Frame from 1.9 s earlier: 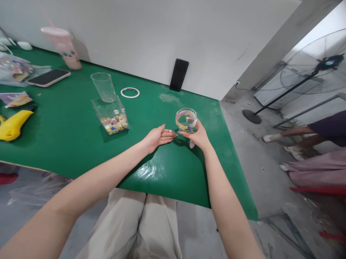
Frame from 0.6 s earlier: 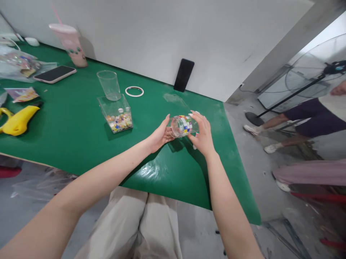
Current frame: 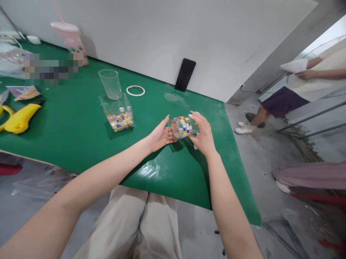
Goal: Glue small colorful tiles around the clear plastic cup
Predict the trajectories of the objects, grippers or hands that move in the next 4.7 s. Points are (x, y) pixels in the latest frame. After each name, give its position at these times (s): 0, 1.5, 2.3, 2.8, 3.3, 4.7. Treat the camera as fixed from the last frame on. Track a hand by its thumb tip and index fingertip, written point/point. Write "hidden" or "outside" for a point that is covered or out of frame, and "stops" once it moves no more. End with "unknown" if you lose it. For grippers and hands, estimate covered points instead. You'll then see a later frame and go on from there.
clear cup decorated with colorful tiles: (183, 127) (184, 126) (187, 124) hidden hidden (192, 125)
left hand: (168, 116)/(181, 129) (166, 116)/(179, 129) (166, 116)/(179, 128) (163, 115)/(169, 119) (163, 119)/(168, 119) (166, 123)/(168, 120)

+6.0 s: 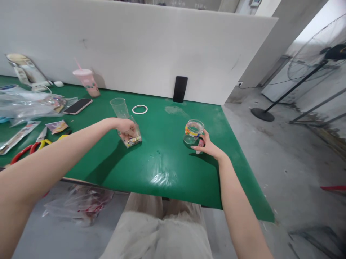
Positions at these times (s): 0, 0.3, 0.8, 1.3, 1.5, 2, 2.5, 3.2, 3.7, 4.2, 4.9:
pink glue tube: (200, 147) (200, 147) (200, 147) (200, 147) (200, 147) (199, 147) (214, 136) (197, 138) (192, 142) (194, 141) (195, 141)
small white tile: hidden hidden (132, 120) (166, 142) (175, 142) (174, 145) (173, 144) (176, 151) (175, 146) (177, 144) (179, 142)
right hand: (192, 148)/(201, 128) (193, 147)/(201, 127) (193, 146)/(201, 128) (199, 141)/(204, 128) (208, 135)/(212, 132) (192, 146)/(203, 155) (209, 139)/(209, 145) (188, 140)/(185, 139) (183, 141)/(182, 141) (184, 139)/(188, 142) (186, 138)/(188, 142)

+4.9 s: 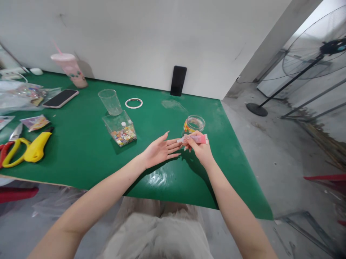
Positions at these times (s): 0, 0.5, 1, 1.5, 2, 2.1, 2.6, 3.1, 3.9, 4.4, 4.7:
pink glue tube: (196, 140) (195, 139) (195, 140) (194, 140) (192, 142) (192, 142) (190, 142) stops
left hand: (169, 133)/(182, 141) (168, 132)/(183, 140) (167, 132)/(183, 140) (169, 132)/(183, 140) (175, 142)/(181, 141) stops
right hand: (186, 136)/(188, 140) (185, 137)/(187, 140) (185, 137)/(187, 141) (183, 137)/(186, 142) (181, 139)/(184, 143) (181, 139)/(184, 143) (180, 141)/(182, 144) stops

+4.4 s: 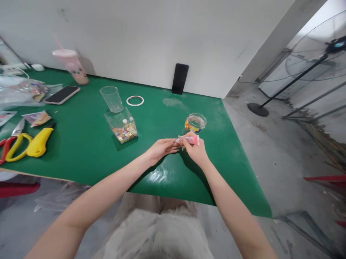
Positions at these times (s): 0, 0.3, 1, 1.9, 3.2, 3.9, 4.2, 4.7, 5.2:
clear cup decorated with colorful tiles: (195, 124) (195, 124) (195, 124) (195, 124) (195, 124) (195, 124) (195, 124) (194, 126) (188, 126)
pink glue tube: (190, 140) (190, 141) (189, 141) (190, 141) (197, 137) (204, 139) (201, 144) (199, 141) (199, 141)
small white tile: (177, 140) (177, 141) (177, 141) (176, 140) (175, 139) (170, 137) stops
left hand: (177, 141)/(181, 142) (177, 141)/(181, 143) (177, 141)/(181, 142) (176, 141)/(180, 142) (173, 141)/(178, 141) (168, 137)/(174, 137) (166, 134)/(172, 135) (166, 135)/(173, 136) (165, 132)/(173, 135)
right hand: (181, 139)/(183, 142) (180, 139)/(182, 142) (180, 139)/(182, 143) (180, 139)/(182, 143) (185, 135)/(187, 140) (198, 133)/(198, 141) (194, 143)/(202, 135) (189, 138)/(194, 127) (184, 138)/(192, 124)

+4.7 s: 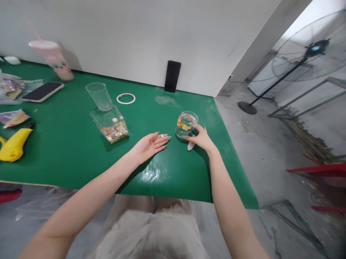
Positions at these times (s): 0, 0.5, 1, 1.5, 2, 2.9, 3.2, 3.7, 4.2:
clear cup decorated with colorful tiles: (186, 124) (179, 124) (175, 126) (174, 130) (172, 131) stops
left hand: (159, 134)/(166, 135) (157, 131)/(166, 134) (154, 125)/(171, 133) (153, 124)/(173, 132) stops
right hand: (182, 136)/(187, 126) (177, 136)/(185, 122) (181, 134)/(188, 118) (184, 135)/(189, 119) stops

